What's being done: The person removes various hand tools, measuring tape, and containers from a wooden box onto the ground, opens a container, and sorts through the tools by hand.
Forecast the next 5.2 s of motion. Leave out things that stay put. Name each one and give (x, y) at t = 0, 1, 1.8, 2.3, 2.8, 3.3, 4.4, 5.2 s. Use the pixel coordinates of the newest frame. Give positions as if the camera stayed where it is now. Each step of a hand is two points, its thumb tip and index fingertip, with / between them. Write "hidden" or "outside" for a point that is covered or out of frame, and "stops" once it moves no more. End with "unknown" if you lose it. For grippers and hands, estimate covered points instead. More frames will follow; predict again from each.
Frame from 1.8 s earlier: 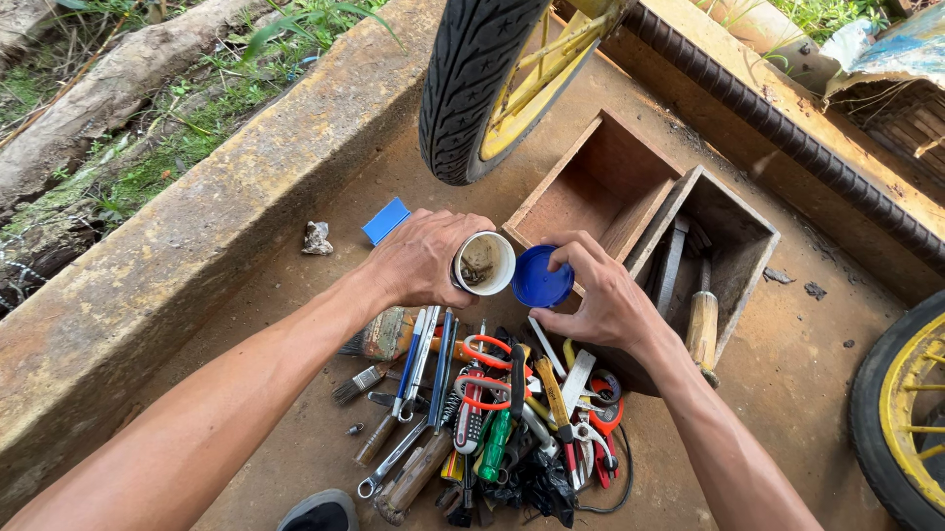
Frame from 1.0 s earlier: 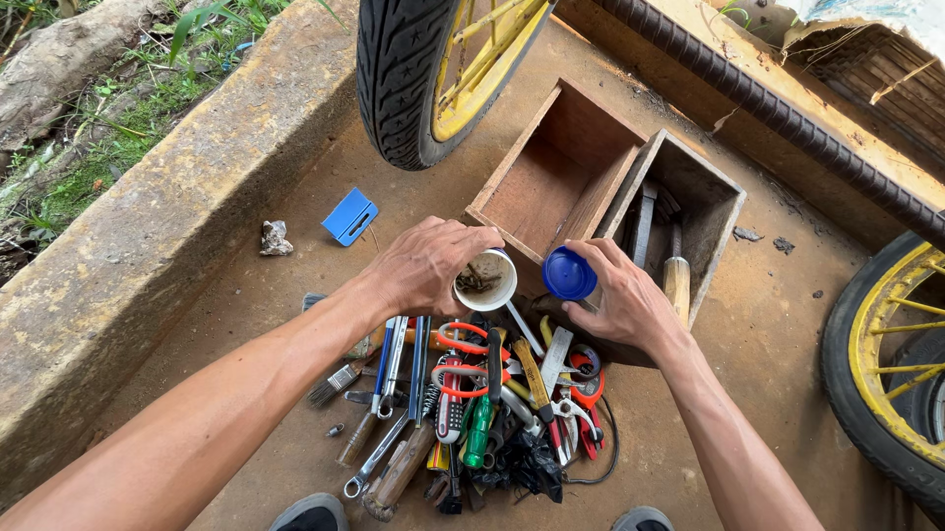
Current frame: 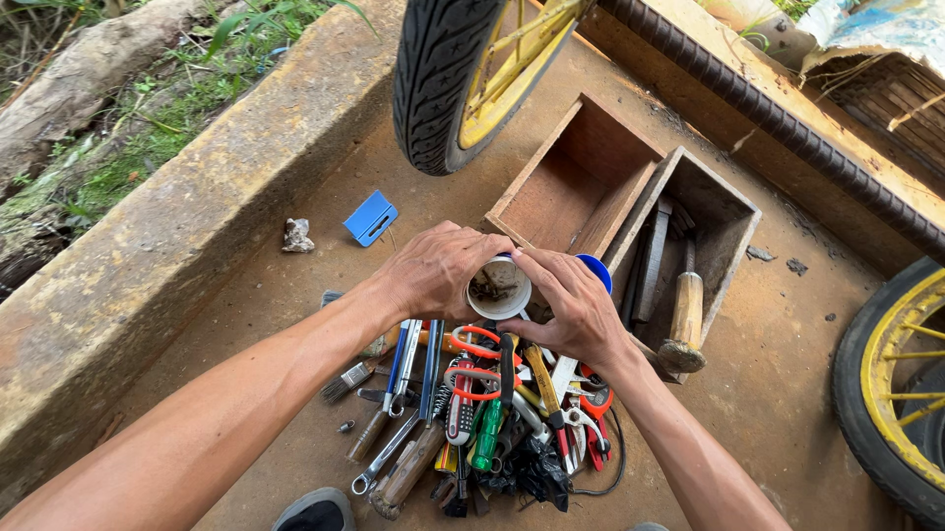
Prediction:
small white plastic container: (498, 288) (386, 347) (398, 342) (432, 297) (432, 273) (386, 262) stops
left hand: (488, 314)/(510, 245) (324, 380)/(328, 386) (336, 387)/(338, 385) (412, 304)/(406, 290) (402, 277)/(391, 267) (354, 257)/(351, 256) (351, 245)/(344, 240) (470, 268)/(465, 258)
right hand: (503, 330)/(516, 252) (397, 392)/(362, 324) (406, 387)/(377, 319) (425, 342)/(417, 266) (429, 320)/(425, 244) (396, 310)/(394, 229) (402, 283)/(394, 241) (562, 285)/(581, 246)

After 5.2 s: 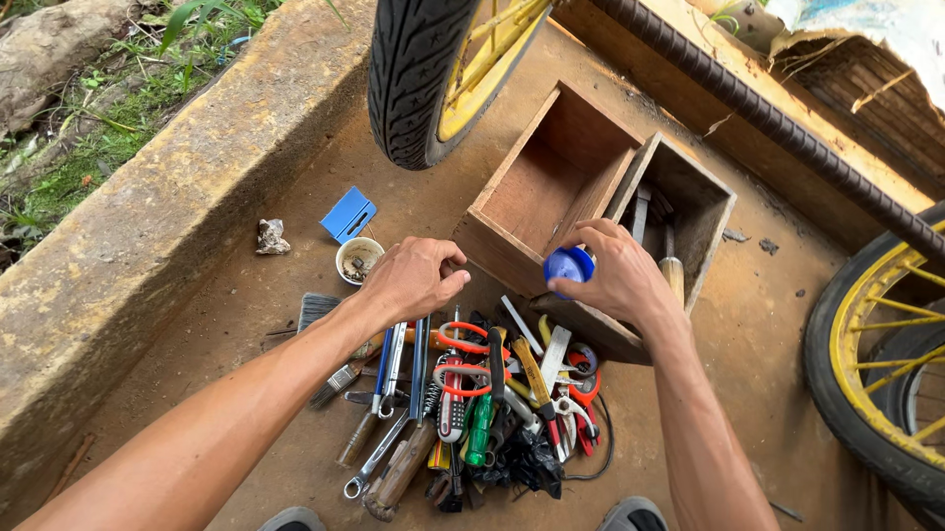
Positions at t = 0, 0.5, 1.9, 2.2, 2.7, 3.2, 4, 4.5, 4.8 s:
round blue lid: (567, 267) (512, 275) (366, 265) stops
pliers with yellow and black handles: (512, 364) (512, 364) (512, 364) (512, 364) (525, 363) (517, 336) (527, 267) (562, 262) (596, 253)
left hand: (463, 277)/(457, 266) (467, 266)/(453, 257) (458, 305)/(447, 297) (517, 343)/(488, 340) (527, 364)/(501, 362) (509, 342)/(495, 322) (501, 285)/(491, 260) (545, 285)/(533, 249) (585, 281)/(570, 235)
right hand: (556, 289)/(572, 248) (497, 310)/(515, 250) (508, 318)/(525, 315) (525, 346)/(542, 330) (526, 363)/(550, 343) (525, 335)/(542, 325) (569, 256)/(534, 280) (598, 264)/(555, 270) (640, 257)/(592, 258)

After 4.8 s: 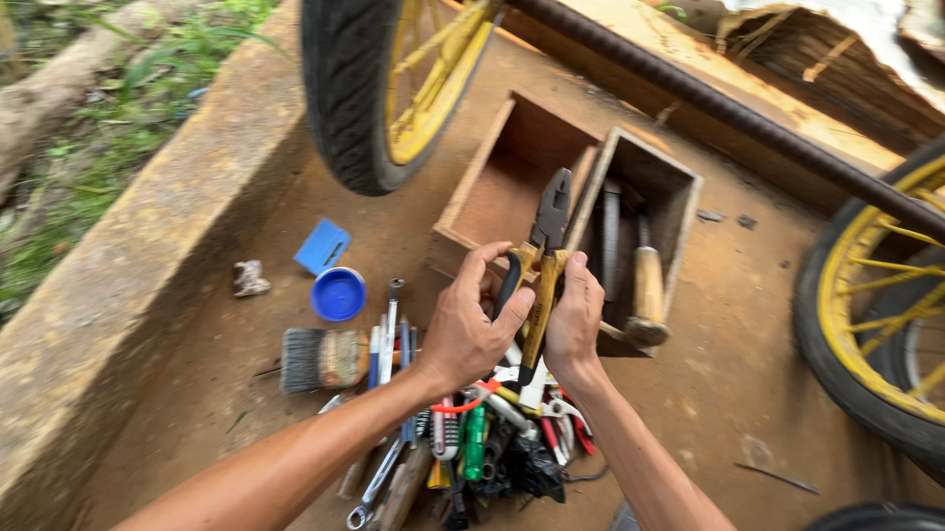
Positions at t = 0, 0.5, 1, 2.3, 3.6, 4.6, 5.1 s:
pliers with yellow and black handles: (540, 258) (606, 246) (630, 227) (582, 241) (573, 262) stops
white rectangular bar: (496, 332) (496, 332) (496, 332) (496, 332) (496, 332) (485, 319) (476, 321)
left hand: (523, 291)/(506, 245) (590, 282)/(575, 234) (550, 320)/(561, 274) (524, 309)/(558, 274) (477, 293)/(496, 241) (440, 342)/(437, 323) (432, 328)/(429, 309)
right hand: (582, 257)/(537, 264) (600, 265)/(593, 260) (629, 240)/(632, 254) (569, 251)/(584, 260) (559, 277)/(563, 276) (492, 335)/(503, 328) (485, 341)/(494, 326)

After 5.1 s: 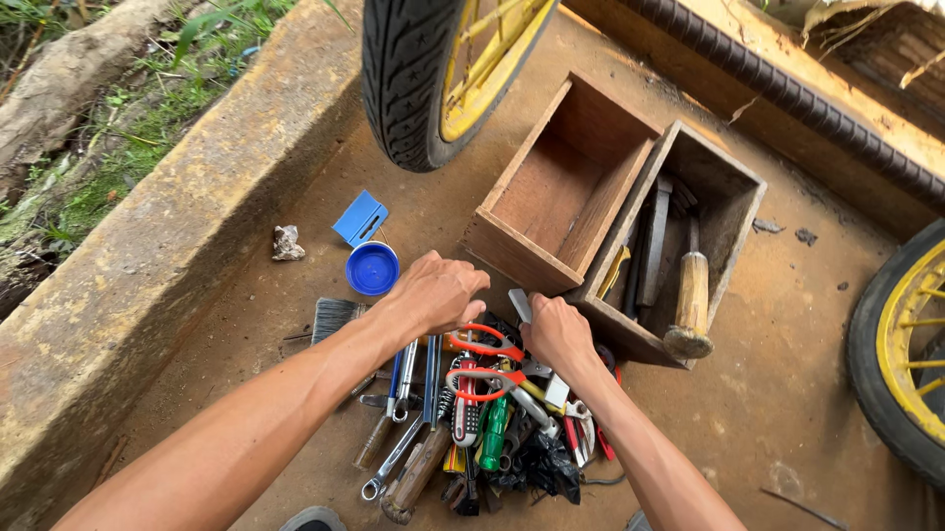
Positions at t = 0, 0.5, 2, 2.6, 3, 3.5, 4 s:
white rectangular bar: (521, 307) (550, 272) (521, 186) (512, 198) stops
left hand: (480, 309)/(478, 288) (495, 246)/(498, 200) (507, 221)/(504, 191) (503, 223)/(503, 189) (500, 237)/(504, 183) (534, 264)/(541, 231) (577, 328)/(575, 310)
right hand: (528, 327)/(539, 313) (534, 288)/(543, 284) (515, 196)/(532, 169) (517, 205)/(526, 177) (540, 201)/(533, 183) (586, 226)/(584, 206) (620, 306)/(623, 303)

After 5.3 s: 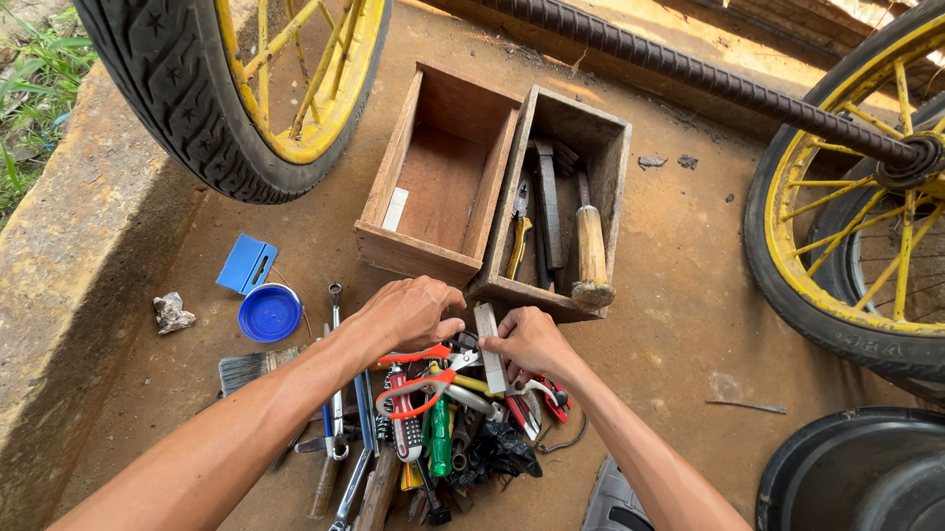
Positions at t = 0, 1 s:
flat gray-white rectangular bar: (490, 348) (457, 243)
left hand: (459, 326)/(455, 308) (386, 249)/(379, 227)
right hand: (482, 342)/(501, 349) (478, 257)/(477, 231)

